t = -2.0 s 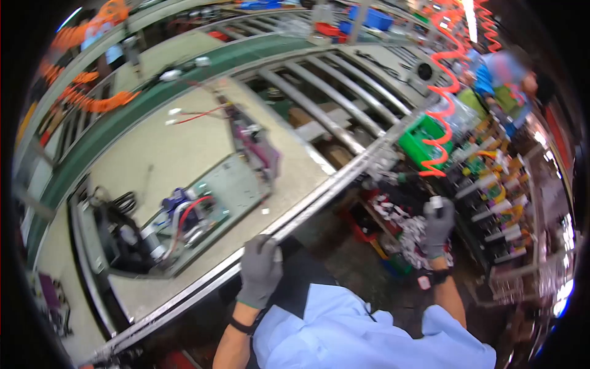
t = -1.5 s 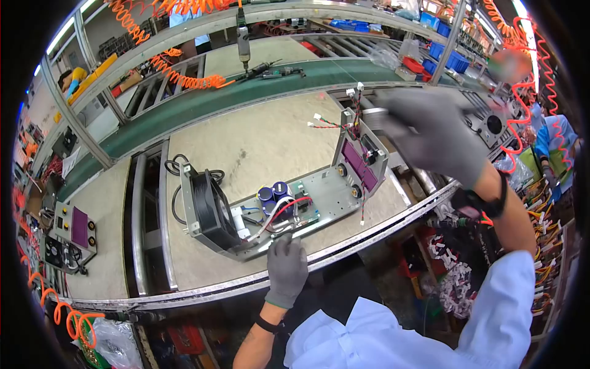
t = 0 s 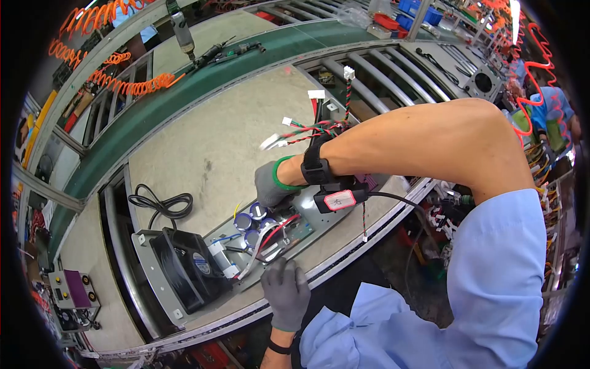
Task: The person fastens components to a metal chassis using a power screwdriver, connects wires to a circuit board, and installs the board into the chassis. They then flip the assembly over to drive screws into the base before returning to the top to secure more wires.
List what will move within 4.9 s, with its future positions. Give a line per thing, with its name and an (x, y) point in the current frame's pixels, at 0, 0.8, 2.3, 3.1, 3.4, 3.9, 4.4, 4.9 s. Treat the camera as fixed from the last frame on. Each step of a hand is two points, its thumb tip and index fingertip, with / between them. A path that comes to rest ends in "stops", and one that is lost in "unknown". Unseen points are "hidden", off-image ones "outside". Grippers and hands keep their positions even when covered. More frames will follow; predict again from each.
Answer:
green circuit board assembly with heat sinks: hidden hidden hidden (534, 267) (542, 258) (546, 294) (488, 285) (306, 344)
left hand: (296, 271)/(293, 263) (301, 268)/(296, 260) (292, 276)/(289, 262) (310, 271)/(298, 268) (316, 270)/(294, 262) (358, 279)/(363, 270) (470, 320)/(458, 287) outside
right hand: (283, 204)/(289, 202) (270, 208)/(283, 208) (395, 263)/(390, 256) (541, 272)/(541, 282) (548, 268)/(542, 269) unknown

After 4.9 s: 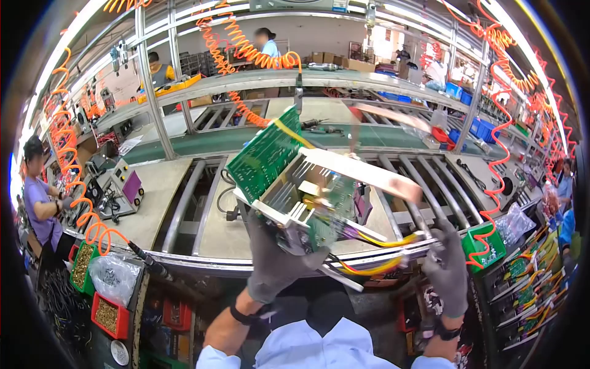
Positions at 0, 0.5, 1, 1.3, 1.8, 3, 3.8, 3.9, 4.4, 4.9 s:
green circuit board assembly with heat sinks: (300, 189) (360, 214) (335, 203) (324, 209) (312, 214) (266, 174) (281, 163) (281, 162) (301, 166) (313, 185)
red and black wire bunch with white connectors: (352, 164) (352, 164) (352, 164) (352, 164) (352, 164) (352, 164) (360, 154) (367, 152) (377, 156) (375, 158)
left hand: (326, 247)/(276, 197) (349, 263)/(335, 182) (232, 260)/(289, 232) (248, 249)/(294, 234) (268, 239)/(289, 237) (263, 208)/(222, 198) (236, 190)/(256, 178) (243, 185)/(259, 176) (272, 175)/(282, 171) (295, 192)/(291, 192)
right hand: (419, 266)/(433, 227) (389, 257)/(379, 246) (381, 249)/(371, 236) (367, 250)/(359, 242) (347, 250)/(345, 234) (367, 202)/(373, 164) (356, 155)/(351, 152) (366, 151)/(358, 148) (377, 149)/(367, 150) (376, 151)/(367, 151)

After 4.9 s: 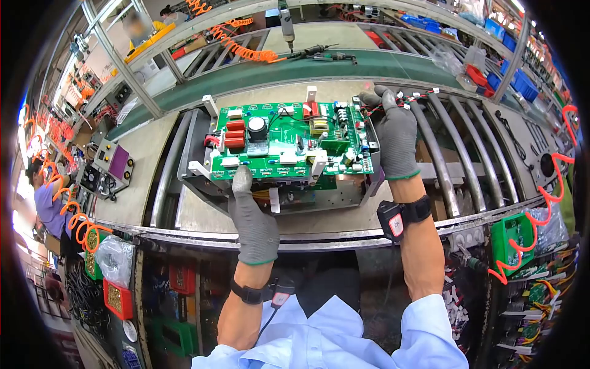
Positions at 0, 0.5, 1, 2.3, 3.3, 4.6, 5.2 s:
metal chassis with fan, capacitors and purple panel: (286, 189) (286, 189) (286, 189) (278, 185) (281, 189) (246, 184) (246, 184)
green circuit board assembly with heat sinks: (288, 143) (289, 149) (294, 151) (292, 156) (290, 165) (250, 160) (250, 160)
red and black wire bunch with white connectors: (387, 101) (392, 105) (385, 106) hidden hidden (294, 107) (294, 107)
left hand: (239, 172)/(246, 163) (240, 174)/(245, 166) (256, 172)/(253, 170) (256, 209)/(254, 211) (256, 214)/(252, 224) (216, 220)/(214, 213) (153, 249)/(161, 245)
right hand: (388, 91)/(373, 89) (392, 92)/(378, 88) (392, 93)/(381, 88) (259, 171)/(244, 121) (251, 177)/(235, 134) (507, 248)/(510, 237) (524, 254)/(516, 252)

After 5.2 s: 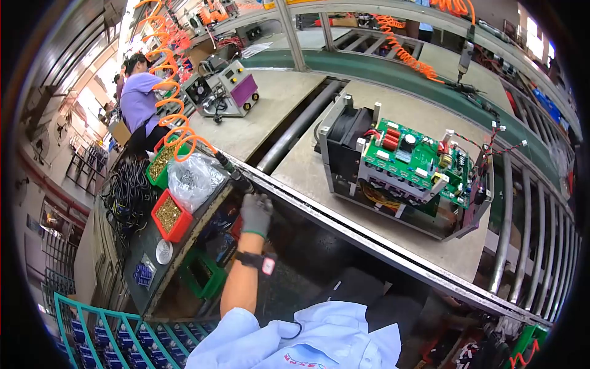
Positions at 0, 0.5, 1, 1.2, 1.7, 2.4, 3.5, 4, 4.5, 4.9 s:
pneumatic angle driver with orange hose: (235, 173) (235, 172) (260, 216) (293, 258) (401, 282) (412, 272) (391, 255) (396, 244) (404, 245) (409, 245)
silver bolt with washer: hidden hidden hidden hidden (466, 258) (436, 253) hidden hidden hidden hidden
left hand: (248, 192)/(258, 192) (238, 174)/(240, 171) (259, 212)/(261, 213) (268, 248)/(278, 253) (378, 273)/(382, 269) (392, 287)/(393, 276) (401, 270)/(398, 265) (414, 262)/(410, 252) (420, 261)/(418, 251) (423, 261)/(418, 253)

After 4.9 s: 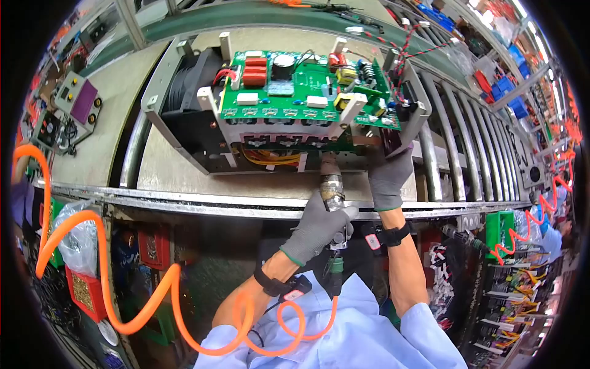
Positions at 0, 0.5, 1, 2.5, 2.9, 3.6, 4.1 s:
metal chassis with fan, capacitors and purple panel: (281, 131) (294, 132) (302, 129) (291, 128) (290, 127) (285, 129) (284, 126)
pneumatic angle driver with orange hose: (334, 208) (338, 219) (326, 245) (359, 200) (354, 202) (353, 201) (354, 197)
left hand: (354, 209)/(343, 200) (357, 210)/(346, 204) (344, 241)/(337, 233) (364, 167)/(365, 178) (363, 169)/(363, 179) (361, 165)/(359, 171) (364, 162)/(363, 169)
right hand: (374, 142)/(393, 133) (378, 156)/(400, 133) (392, 185)/(389, 179) (378, 76)/(364, 61) (384, 66)/(371, 73) (379, 63)/(364, 72) (386, 66)/(372, 75)

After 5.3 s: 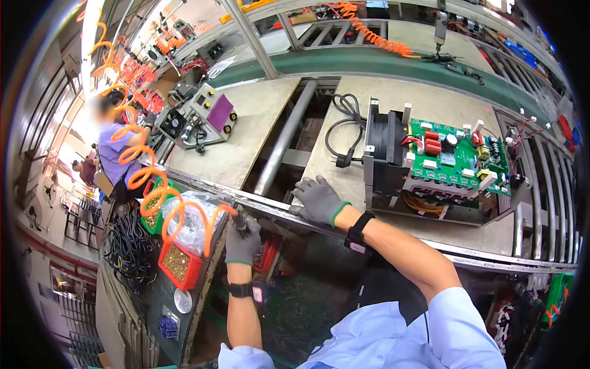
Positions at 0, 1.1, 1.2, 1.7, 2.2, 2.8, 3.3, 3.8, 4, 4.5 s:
metal chassis with fan, capacitors and purple panel: (438, 180) (538, 196) (558, 208) hidden hidden hidden hidden hidden hidden hidden
beige pallet board: (410, 157) (501, 167) (529, 187) (570, 199) hidden hidden hidden hidden hidden hidden
beige pallet board: (230, 134) (231, 134) (235, 130) (260, 107) (278, 129) (412, 151) (499, 172) stops
empty metal chassis with fan and purple panel: (196, 117) (195, 121) (197, 124) (215, 117) (230, 124) (370, 134) (426, 155) (435, 161) stops
bundled black power cord with plug: (195, 137) (195, 137) (195, 137) (195, 137) (195, 137) (195, 137) (195, 137) (195, 137) (418, 159) (411, 122)
left hand: (238, 219)/(241, 219) (260, 175)/(258, 171) (253, 163)/(250, 155) (272, 150)/(253, 162) (291, 210)/(288, 208) (461, 237)/(452, 218) (386, 174)/(368, 163) (403, 170)/(370, 161) (399, 168)/(370, 159) (387, 176)/(380, 166)
right hand: (293, 211)/(297, 192) (420, 239)/(428, 231) (454, 244)/(460, 237) (529, 249)/(533, 245) (528, 252)/(532, 243) (467, 188)/(473, 168) (480, 182)/(484, 176) (483, 210)/(488, 206) (448, 184)/(456, 172) (445, 106)/(442, 108)

